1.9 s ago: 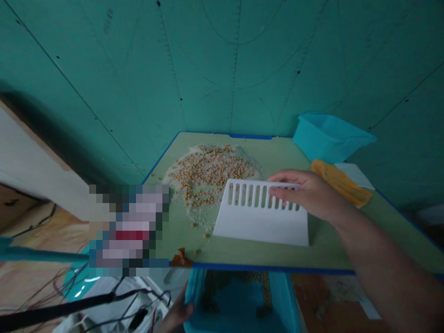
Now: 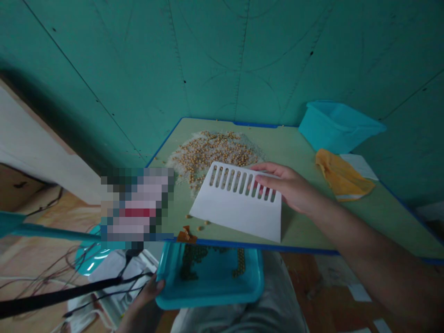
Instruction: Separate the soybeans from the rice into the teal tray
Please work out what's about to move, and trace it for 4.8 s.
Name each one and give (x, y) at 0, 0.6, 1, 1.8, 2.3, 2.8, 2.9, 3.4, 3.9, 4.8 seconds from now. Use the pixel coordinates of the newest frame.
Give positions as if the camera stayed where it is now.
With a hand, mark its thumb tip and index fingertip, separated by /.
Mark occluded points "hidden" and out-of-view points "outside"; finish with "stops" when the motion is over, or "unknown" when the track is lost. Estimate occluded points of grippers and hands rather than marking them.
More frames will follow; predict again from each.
white slotted scraper: (240, 201) (245, 210) (240, 193) (238, 173) (224, 173) (226, 184) (226, 187) (242, 205) (264, 163) (262, 177)
teal tray with soybeans: (211, 275) (205, 275) (208, 275) (207, 277) (205, 280) (207, 280) (207, 280) (211, 280) (218, 285) (231, 280)
pile of soybeans and rice: (212, 155) (212, 155) (212, 155) (212, 155) (199, 146) (211, 159) stops
left hand: (164, 278)/(168, 264) (157, 279)/(162, 261) (159, 278)/(162, 265) (156, 286)/(159, 274) (155, 292)/(165, 274) (153, 295)/(160, 291) (154, 295)/(160, 294) (160, 292)/(166, 286) (169, 293)/(173, 278) (185, 277)/(191, 258)
right hand: (253, 179)/(249, 172) (255, 184)/(251, 178) (261, 177)/(258, 166) (263, 159)/(266, 152) (242, 155)/(244, 147) (244, 165)/(246, 155) (245, 167)/(246, 158) (266, 182)/(265, 175) (286, 149)/(291, 145) (283, 161)/(287, 157)

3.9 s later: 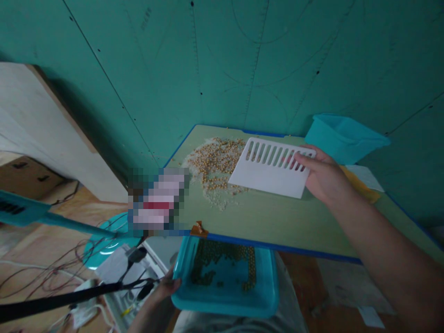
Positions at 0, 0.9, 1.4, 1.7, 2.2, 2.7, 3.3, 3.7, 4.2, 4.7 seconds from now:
white slotted scraper: (272, 167) (270, 180) (272, 185) (273, 188) (289, 187) (278, 209) (285, 161) (279, 164) (272, 167) (270, 172)
teal tray with soybeans: (226, 276) (237, 275) (238, 276) (239, 277) (244, 280) (252, 292) (244, 282) stops
left hand: (183, 278)/(186, 265) (195, 267)/(201, 251) (195, 270)/(200, 253) (194, 272)/(200, 254) (199, 275)/(207, 253) (202, 285)/(212, 260) (197, 279)/(203, 261) (199, 277)/(205, 257) stops
right hand: (293, 155)/(297, 152) (290, 165)/(293, 162) (291, 169)/(295, 165) (293, 171)/(298, 168) (302, 169)/(306, 162) (297, 193)/(295, 188) (311, 152)/(314, 150) (305, 153)/(307, 150) (295, 154)/(295, 150) (296, 157)/(296, 154)

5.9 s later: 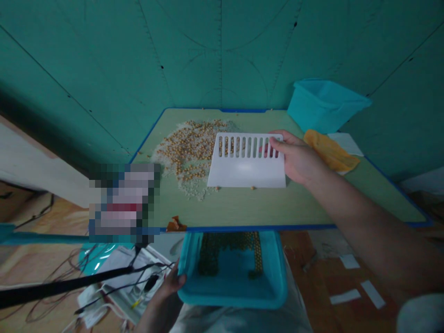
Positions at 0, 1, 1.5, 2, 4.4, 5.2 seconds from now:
white slotted scraper: (248, 161) (236, 189) (281, 142) (259, 188) (250, 142) (248, 157)
teal tray with soybeans: (233, 268) (244, 272) (242, 269) (245, 269) (236, 257) (237, 265)
left hand: (186, 273)/(193, 250) (194, 275)/(203, 247) (194, 272)/(202, 247) (197, 271)/(206, 246) (188, 273)/(187, 264) (184, 272)/(189, 257)
right hand: (268, 140)/(269, 136) (255, 166)/(255, 158) (304, 125)/(310, 117) (278, 163)/(276, 157) (279, 120)/(281, 111) (272, 137)/(271, 129)

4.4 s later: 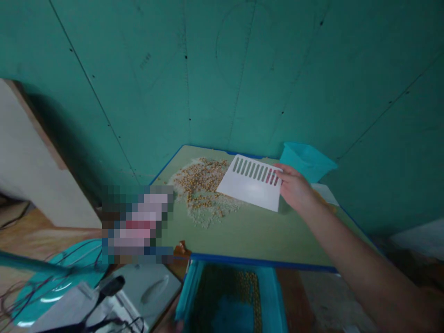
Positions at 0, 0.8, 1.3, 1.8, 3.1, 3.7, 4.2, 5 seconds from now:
white slotted scraper: (253, 183) (250, 194) (250, 195) (248, 197) (247, 197) (244, 202) (243, 208) (245, 210)
teal tray with soybeans: (231, 300) (231, 310) (232, 309) (232, 309) (233, 306) (232, 308) stops
left hand: (179, 314)/(179, 302) (176, 310)/(182, 293) (184, 298)/(198, 275) (184, 307)/(197, 281) (187, 307)/(198, 280) (187, 305)/(197, 281) (188, 307)/(195, 284) (188, 309)/(198, 282)
right hand: (275, 171)/(276, 165) (269, 181)/(269, 176) (269, 182)/(269, 177) (266, 185)/(266, 179) (266, 184)/(266, 180) (262, 187)/(262, 183) (260, 191)/(259, 185) (262, 193)/(261, 187)

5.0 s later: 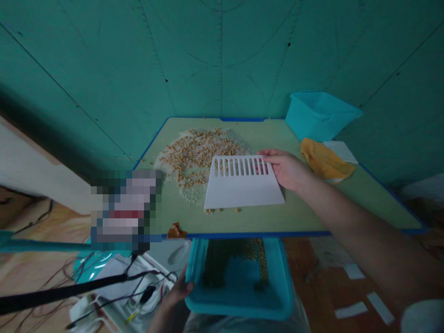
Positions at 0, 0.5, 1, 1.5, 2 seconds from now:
white slotted scraper: (243, 182) (240, 186) (240, 189) (241, 197) (241, 202)
left hand: (192, 282)/(201, 256) (193, 281)/(202, 257) (193, 279)/(200, 259) (188, 268)/(202, 246) (189, 280)/(197, 257)
right hand: (262, 161)/(260, 154) (259, 162)/(257, 155) (258, 163)/(256, 157) (256, 168)/(255, 163) (253, 173)/(252, 171)

